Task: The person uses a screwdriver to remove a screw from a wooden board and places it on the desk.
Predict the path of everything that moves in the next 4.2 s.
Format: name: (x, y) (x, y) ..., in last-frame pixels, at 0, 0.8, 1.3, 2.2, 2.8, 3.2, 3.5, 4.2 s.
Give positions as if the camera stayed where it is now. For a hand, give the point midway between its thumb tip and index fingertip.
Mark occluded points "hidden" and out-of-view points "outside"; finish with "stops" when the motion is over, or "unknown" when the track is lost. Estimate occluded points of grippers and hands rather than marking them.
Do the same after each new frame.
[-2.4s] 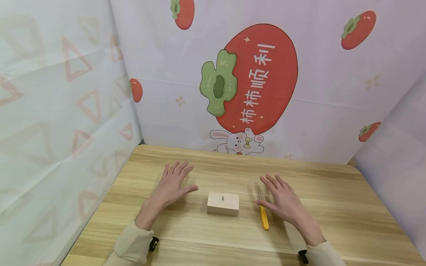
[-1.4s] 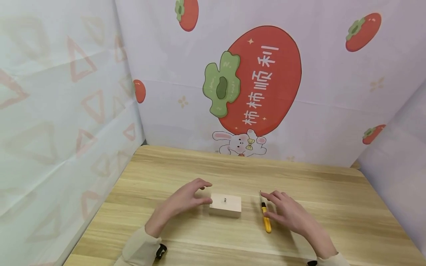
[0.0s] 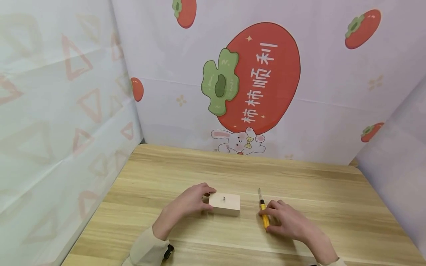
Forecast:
yellow-handled screwdriver: (264, 211) (266, 209) (263, 198) (237, 186) (228, 185) stops
right hand: (262, 224) (267, 214) (262, 201) (238, 184) (228, 181) (228, 179) (225, 181) (229, 181)

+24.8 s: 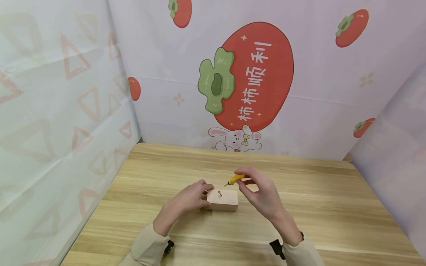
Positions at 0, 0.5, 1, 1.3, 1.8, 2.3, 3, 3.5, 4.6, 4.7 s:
yellow-handled screwdriver: (233, 180) (250, 180) (261, 186) (269, 190) (268, 194) (267, 199) (263, 202) stops
small metal screw: (220, 194) (220, 194) (220, 193) (220, 193) (221, 193) (221, 192) (218, 188) (211, 188) (202, 194) (202, 197)
left hand: (213, 198) (217, 194) (220, 193) (222, 194) (223, 197) (222, 195) (222, 190) (217, 190) (204, 198) (204, 201)
right hand: (236, 181) (254, 184) (266, 190) (272, 194) (274, 202) (267, 208) (263, 213) (264, 216) stops

